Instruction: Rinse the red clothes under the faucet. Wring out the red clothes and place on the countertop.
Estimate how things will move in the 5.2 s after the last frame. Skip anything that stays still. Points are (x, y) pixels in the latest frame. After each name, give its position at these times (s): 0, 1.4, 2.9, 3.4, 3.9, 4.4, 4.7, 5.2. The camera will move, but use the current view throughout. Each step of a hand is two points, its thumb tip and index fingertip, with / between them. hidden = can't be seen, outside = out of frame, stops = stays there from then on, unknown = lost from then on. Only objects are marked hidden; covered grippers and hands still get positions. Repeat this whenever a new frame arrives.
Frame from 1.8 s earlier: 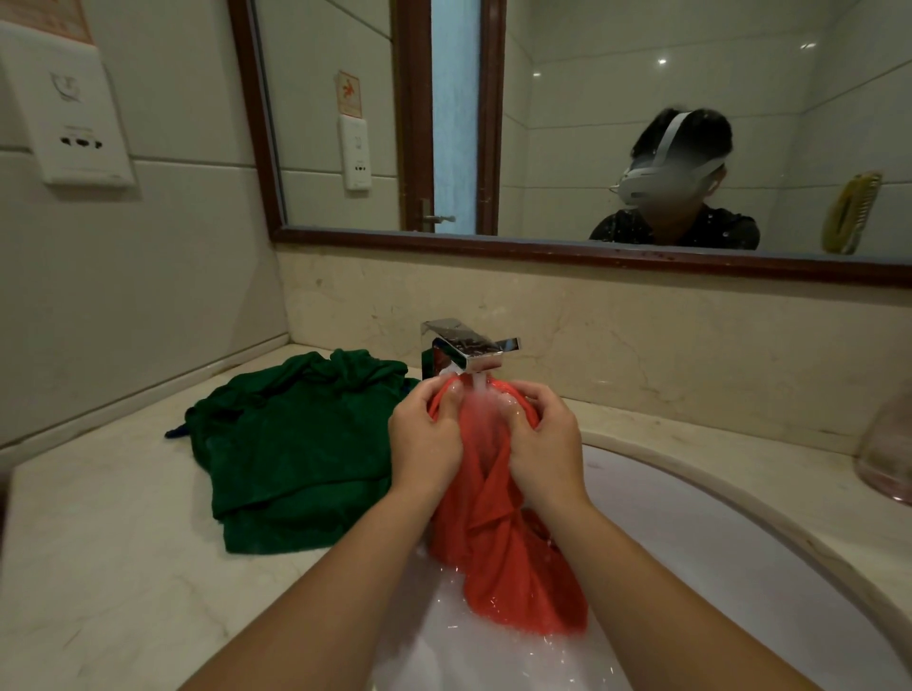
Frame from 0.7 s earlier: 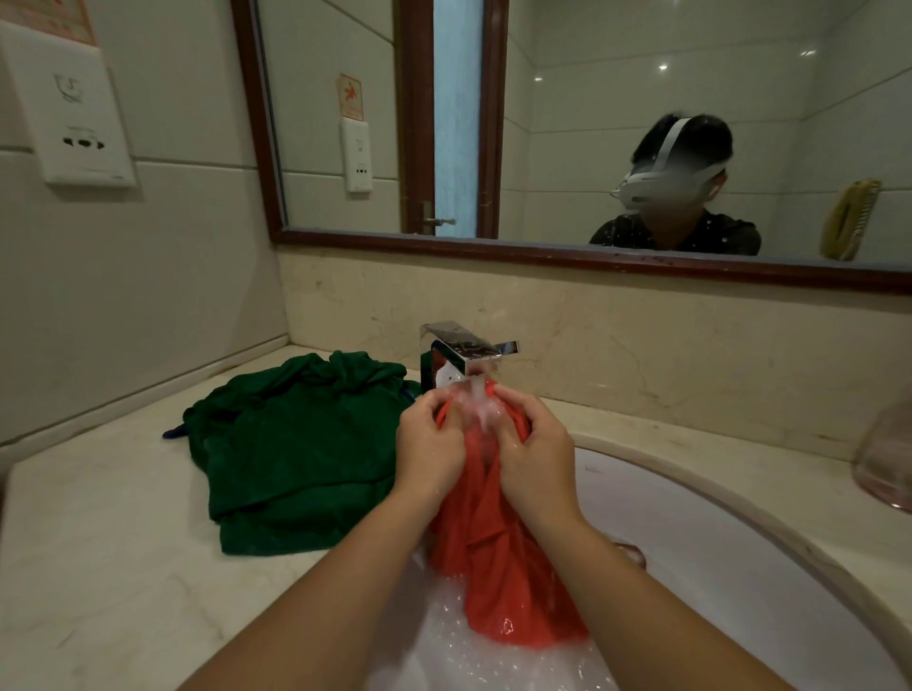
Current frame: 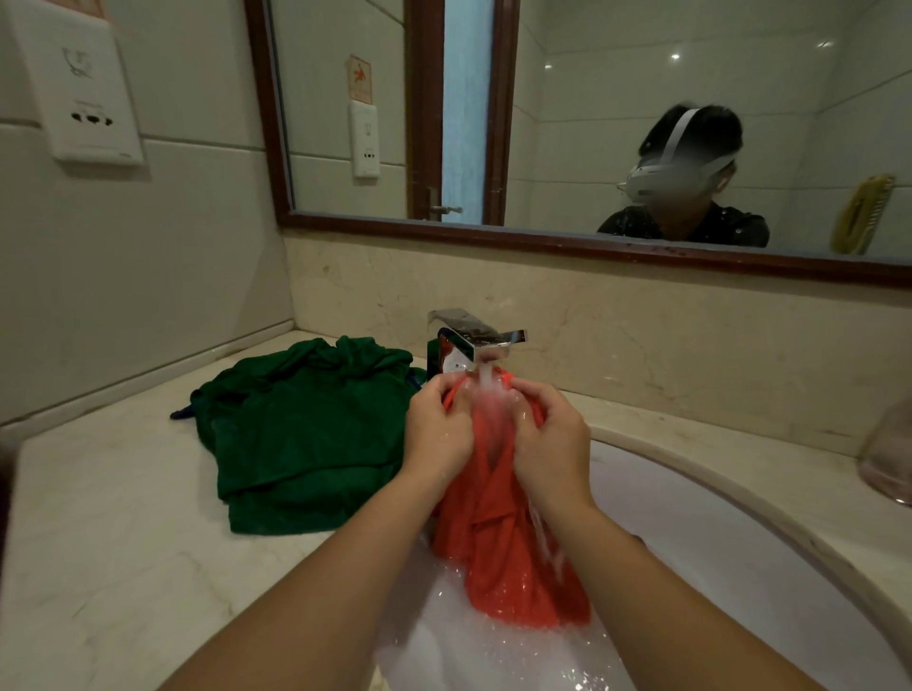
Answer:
red garment: (499, 513) (496, 517) (499, 513) (495, 515) (501, 474) (478, 399) (478, 379) (481, 324)
chrome faucet lever: (512, 336) (512, 336) (512, 336) (512, 336) (512, 336) (513, 332) (502, 349) (500, 359)
left hand: (463, 382)/(473, 377) (459, 380)/(469, 376) (456, 372)/(461, 364) (457, 384)/(465, 378) (456, 393)/(466, 392) (501, 285)/(491, 294) (481, 302)/(482, 308) (529, 245)/(526, 253)
right hand: (517, 397)/(506, 382) (512, 398)/(501, 386) (507, 395)/(498, 385) (506, 415)/(497, 399) (515, 415)/(503, 397) (541, 314)/(531, 319) (521, 325)/(512, 343) (546, 298)/(530, 299)

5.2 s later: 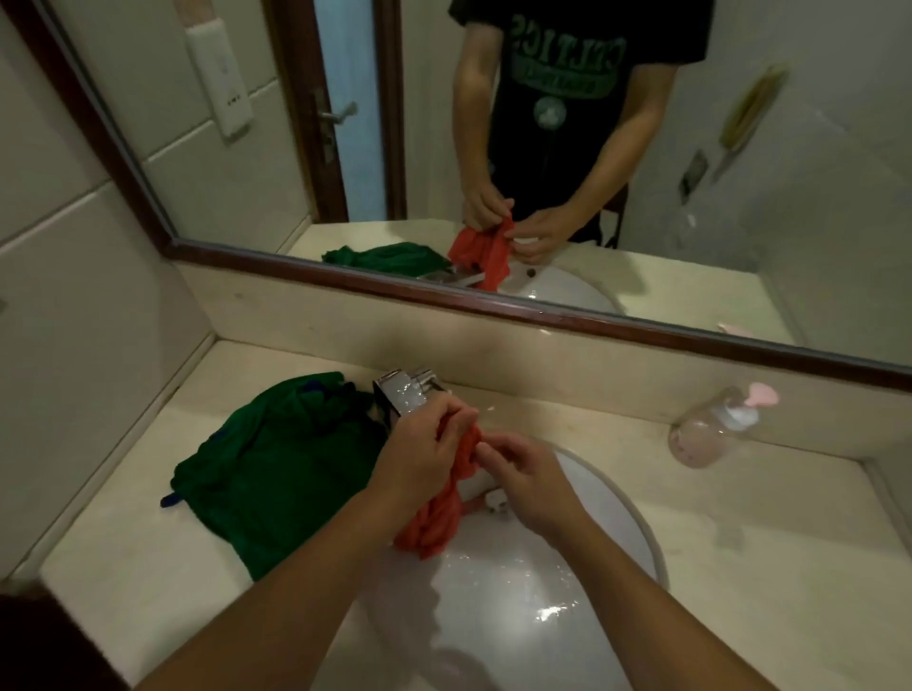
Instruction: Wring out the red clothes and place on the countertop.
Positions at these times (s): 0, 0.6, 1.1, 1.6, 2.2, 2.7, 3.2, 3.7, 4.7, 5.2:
red garment: (443, 499) (569, 487) (624, 520) (647, 505) (641, 459) (668, 437) (696, 431) (715, 403) (664, 460) (664, 425)
left hand: (471, 408)/(470, 424) (581, 369)/(552, 381) (643, 442)/(633, 447) (703, 374)/(696, 393) (635, 349)/(627, 378) (722, 286)/(729, 309) (664, 310)/(670, 325) (727, 277)/(731, 288) (689, 312)/(701, 302) (700, 268)/(701, 251)
right hand: (486, 445)/(474, 444) (622, 389)/(615, 407) (706, 391)/(679, 402) (722, 396)/(711, 397) (682, 359)/(671, 344) (729, 328)/(707, 327) (807, 271)/(795, 269) (896, 241)/(870, 239) (784, 273)/(767, 254) (780, 236)/(765, 267)

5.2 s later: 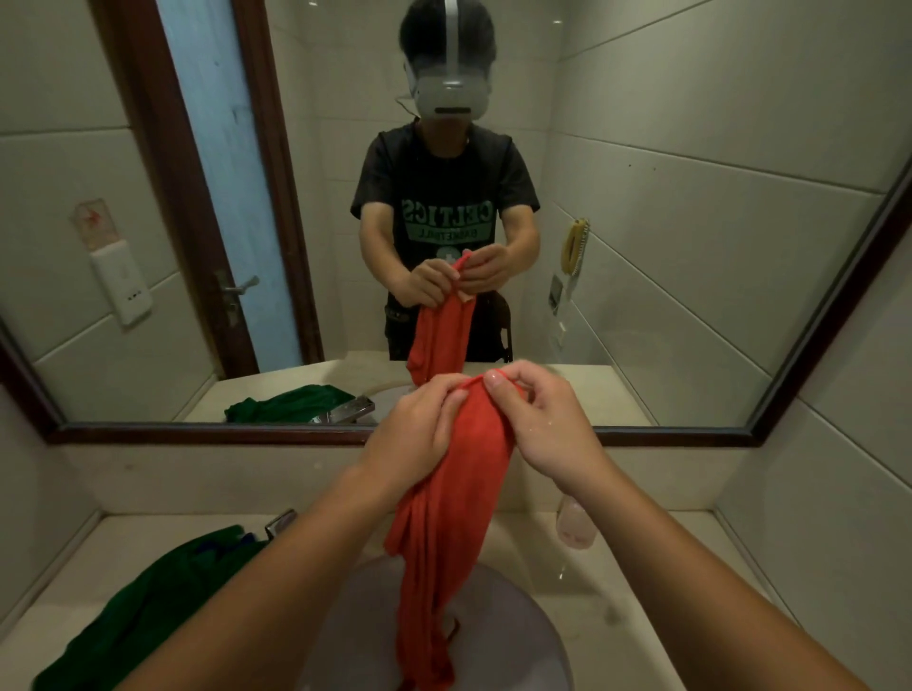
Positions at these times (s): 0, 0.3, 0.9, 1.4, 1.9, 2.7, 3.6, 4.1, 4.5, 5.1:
red garment: (453, 513) (470, 506) (474, 508) (441, 468) (439, 451) (438, 479) (452, 531) (466, 526) (460, 554) (438, 507)
left hand: (457, 396)/(465, 382) (421, 447)/(432, 440) (447, 406)/(448, 415) (480, 273)/(480, 277) (447, 339)/(457, 367) (429, 414)/(440, 458) (447, 423)/(452, 423) (471, 385)/(466, 411) (490, 444)/(477, 435) (446, 429)/(428, 443)
right hand: (484, 373)/(479, 394) (494, 332)/(491, 359) (536, 352)/(528, 371) (481, 315)/(450, 323) (473, 288)/(454, 304) (429, 378)/(422, 400) (484, 417)/(475, 425) (505, 384)/(468, 399) (476, 437)/(456, 447) (459, 500)/(391, 535)

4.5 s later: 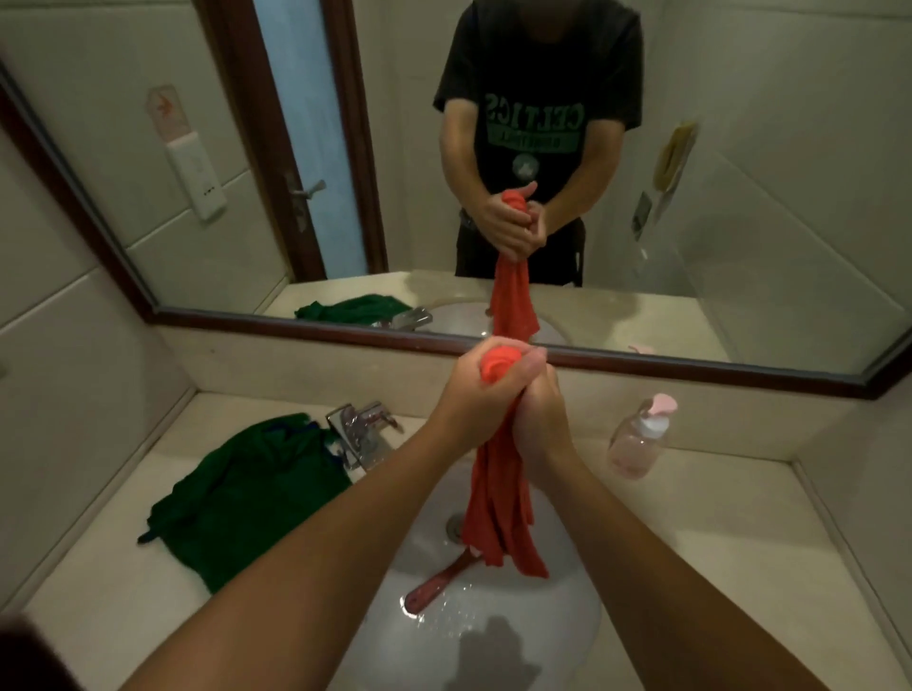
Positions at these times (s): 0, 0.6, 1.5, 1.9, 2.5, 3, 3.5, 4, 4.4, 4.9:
red garment: (500, 467) (481, 421) (407, 472) (439, 419) (484, 440) (493, 475) (489, 473) (477, 473) (480, 478) (489, 472)
left hand: (542, 362)/(529, 353) (496, 342)/(475, 355) (375, 425)/(373, 402) (459, 393)/(436, 364) (478, 384)/(482, 387) (495, 421)/(482, 397) (485, 429)/(465, 426) (466, 423)/(447, 432) (458, 427)/(459, 437) (473, 421)/(469, 413)
right hand: (527, 356)/(505, 366) (504, 419)/(435, 443) (416, 443)/(440, 417) (489, 316)/(459, 314) (463, 483)/(473, 409) (492, 478)/(467, 473) (467, 498)/(472, 467) (460, 487)/(473, 456) (496, 448)/(475, 463) (510, 432)/(486, 453)

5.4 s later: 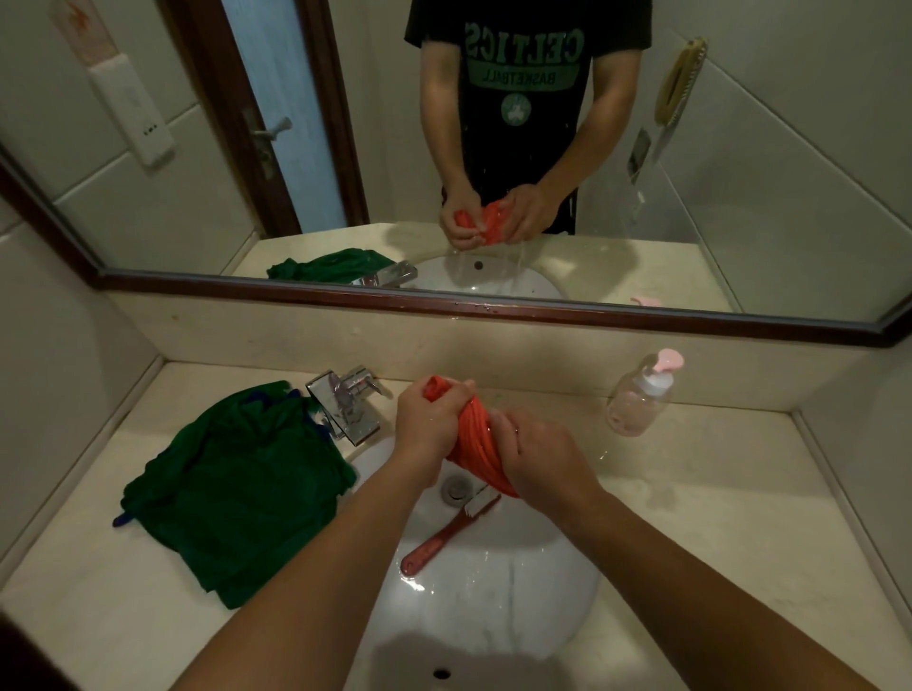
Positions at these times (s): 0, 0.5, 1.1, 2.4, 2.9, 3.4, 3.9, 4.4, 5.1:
left hand: (470, 381)/(465, 392) (462, 380)/(455, 392) (455, 398)/(441, 369) (466, 383)/(461, 391) (458, 408)/(453, 389) (461, 389)/(451, 346) (463, 364)/(454, 376) (454, 384)/(440, 387) (463, 408)/(441, 362)
right hand: (492, 414)/(488, 428) (483, 412)/(483, 425) (484, 411)/(469, 440) (476, 415)/(480, 425) (484, 410)/(474, 437) (478, 404)/(442, 447) (492, 379)/(491, 427) (486, 385)/(490, 398) (482, 403)/(457, 441)

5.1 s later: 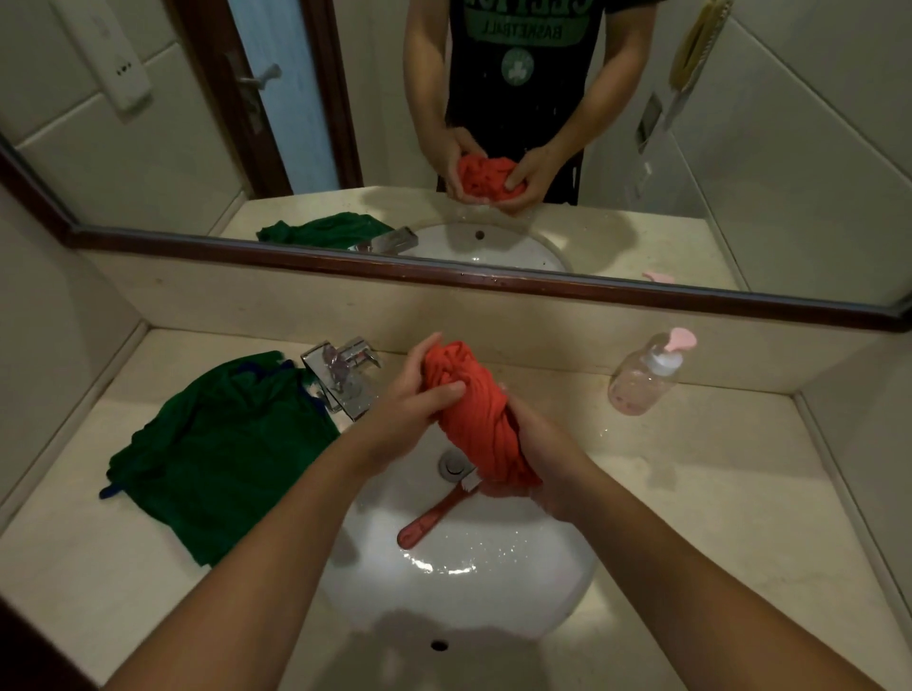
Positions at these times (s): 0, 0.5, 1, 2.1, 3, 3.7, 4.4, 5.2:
red garment: (480, 419) (480, 420) (487, 408) (478, 437) (469, 434) (472, 411) (489, 445) (481, 450)
left hand: (472, 386)/(448, 337) (486, 382)/(469, 354) (467, 366)/(455, 374) (454, 399)/(463, 359) (476, 382)/(452, 390) (466, 361)/(447, 360) (477, 420)/(477, 371) (488, 378)/(470, 394)
right hand: (492, 382)/(463, 420) (491, 393)/(467, 433) (507, 360)/(513, 411) (472, 426)/(453, 449) (487, 388)/(481, 449) (481, 368)/(473, 407) (490, 416)/(455, 432) (490, 392)/(475, 462)

